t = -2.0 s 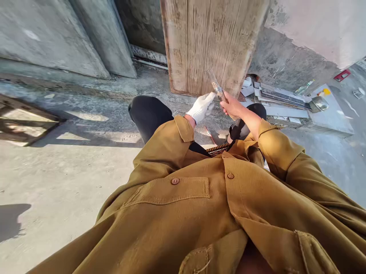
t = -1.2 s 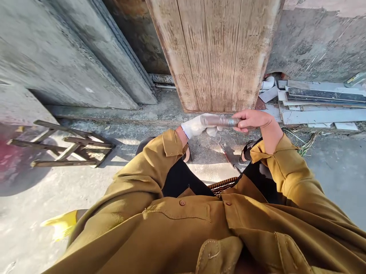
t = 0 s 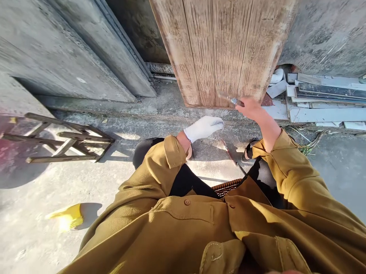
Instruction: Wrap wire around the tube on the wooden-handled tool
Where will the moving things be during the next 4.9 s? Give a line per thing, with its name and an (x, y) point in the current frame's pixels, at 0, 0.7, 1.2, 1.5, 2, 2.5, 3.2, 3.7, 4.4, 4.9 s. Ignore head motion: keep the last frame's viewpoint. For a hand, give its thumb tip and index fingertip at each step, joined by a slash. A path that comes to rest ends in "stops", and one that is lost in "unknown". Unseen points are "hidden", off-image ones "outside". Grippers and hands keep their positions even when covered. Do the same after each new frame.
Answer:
wooden-handled tool with tube: (236, 102) (244, 100) (244, 103) (243, 104) (235, 140) (245, 100) (240, 102) (234, 141) (238, 113) (238, 103)

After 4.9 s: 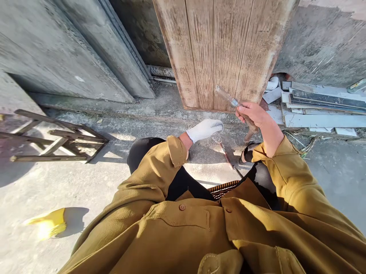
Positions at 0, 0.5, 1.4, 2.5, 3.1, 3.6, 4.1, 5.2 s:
wooden-handled tool with tube: (236, 105) (236, 128) (231, 144) (238, 105) (230, 140) (239, 104) (229, 137) (236, 115)
left hand: (222, 127)/(221, 131) (221, 130)/(220, 131) (219, 129)/(220, 131) (221, 126)/(221, 129) (218, 126)/(219, 127) (224, 129)/(223, 134) (223, 131)/(222, 133) (217, 122)/(217, 126)
right hand: (232, 111)/(238, 115) (238, 132)/(240, 132) (238, 145)/(241, 144) (235, 111)/(240, 115) (236, 145)/(240, 143) (238, 109)/(242, 113) (237, 141)/(240, 139) (236, 125)/(240, 125)

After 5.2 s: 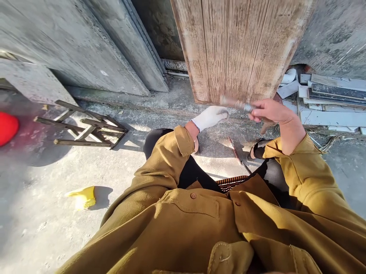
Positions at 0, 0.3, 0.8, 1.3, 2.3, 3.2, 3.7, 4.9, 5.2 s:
wooden-handled tool with tube: (248, 107) (250, 99) (251, 101) (247, 121) (241, 134) (249, 118) (238, 135) (250, 99) (243, 128)
thin metal wire: (224, 126) (227, 139) (227, 129) (226, 133) (226, 133) (227, 132) (226, 125) (233, 129) (231, 134)
left hand: (227, 115)/(227, 120) (236, 128)/(234, 133) (232, 119)/(232, 124) (230, 123)/(230, 126) (231, 125)/(231, 128) (232, 121)/(231, 125) (228, 116)/(228, 120) (236, 123)/(234, 128) (233, 128)/(232, 131)
right hand: (247, 118)/(251, 119) (247, 106)/(252, 110) (249, 108)/(252, 111) (249, 126)/(253, 126) (246, 135)/(251, 136) (251, 123)/(255, 121) (245, 134)/(246, 132) (249, 104)/(253, 109) (246, 131)/(251, 132)

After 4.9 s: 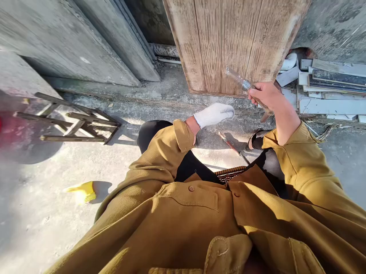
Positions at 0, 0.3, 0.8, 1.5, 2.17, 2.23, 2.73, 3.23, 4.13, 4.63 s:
wooden-handled tool with tube: (248, 87) (240, 119) (266, 71) (233, 134) (244, 110) (239, 121) (250, 86) (245, 111) (255, 80) (261, 74)
thin metal wire: (229, 120) (228, 125) (232, 111) (225, 113) (227, 121) (228, 119) (231, 112) (227, 124) (236, 94) (236, 91)
left hand: (233, 114)/(231, 119) (230, 118)/(229, 122) (230, 109)/(230, 116) (221, 103)/(220, 108) (228, 117)/(226, 121) (227, 116)/(225, 120) (230, 112)/(229, 117) (233, 116)/(228, 119) (234, 103)/(235, 108) (229, 101)/(229, 104)
right hand: (246, 92)/(251, 98) (243, 122)/(248, 122) (264, 75)/(264, 80) (242, 136)/(244, 135) (244, 115)/(249, 116) (243, 124)/(249, 124) (245, 89)/(253, 95) (245, 119)/(247, 114) (256, 87)/(250, 88) (265, 81)/(254, 81)

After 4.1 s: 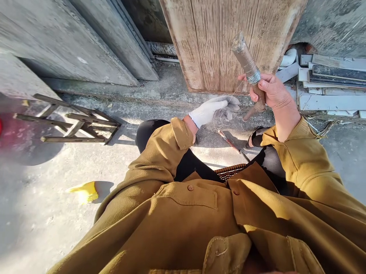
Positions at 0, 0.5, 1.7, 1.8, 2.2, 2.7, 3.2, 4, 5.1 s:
wooden-handled tool with tube: (253, 77) (260, 70) (249, 88) (248, 88) (271, 71) (261, 76) (267, 71) (246, 84) (269, 83)
thin metal wire: (235, 91) (235, 89) (235, 100) (236, 101) (247, 98) (243, 93) (242, 90) (234, 88) (228, 90)
left hand: (233, 101)/(234, 106) (228, 99)/(228, 101) (244, 106)/(236, 113) (244, 107)/(238, 113) (239, 105)/(239, 108) (233, 87)/(238, 105) (232, 91)/(226, 79) (229, 76)/(233, 84) (199, 89)/(200, 92)
right hand: (255, 84)/(249, 85) (263, 77)/(253, 78) (255, 91)/(246, 96) (256, 91)/(246, 97) (272, 71)/(267, 77) (257, 77)/(251, 79) (260, 73)/(259, 77) (234, 95)/(238, 85) (257, 92)/(263, 83)

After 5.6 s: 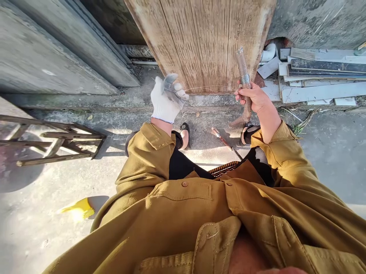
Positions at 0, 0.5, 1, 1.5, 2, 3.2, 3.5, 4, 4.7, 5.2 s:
wooden-handled tool with tube: (246, 84) (239, 85) (231, 88) (230, 90) (232, 90) (235, 89) (236, 93) (235, 97) (237, 91) (234, 97)
thin metal wire: (209, 93) (221, 94) (221, 93) (219, 95) (219, 98) (217, 102) (222, 96) (224, 100) (216, 97) (216, 101)
left hand: (143, 71)/(175, 78) (218, 100)/(217, 97) (229, 102)/(227, 90) (225, 100)/(223, 88) (217, 99)/(217, 97) (212, 106)/(213, 103) (214, 106)/(216, 99) (222, 107)/(220, 106) (196, 82)/(212, 98) (208, 97)/(205, 78)
right hand: (234, 93)/(238, 85) (226, 91)/(232, 83) (220, 97)/(225, 90) (220, 98)/(226, 92) (220, 97)/(226, 90) (224, 102)/(228, 90) (224, 98)/(229, 94) (223, 97)/(228, 95) (223, 96)/(231, 90) (222, 102)/(229, 95)

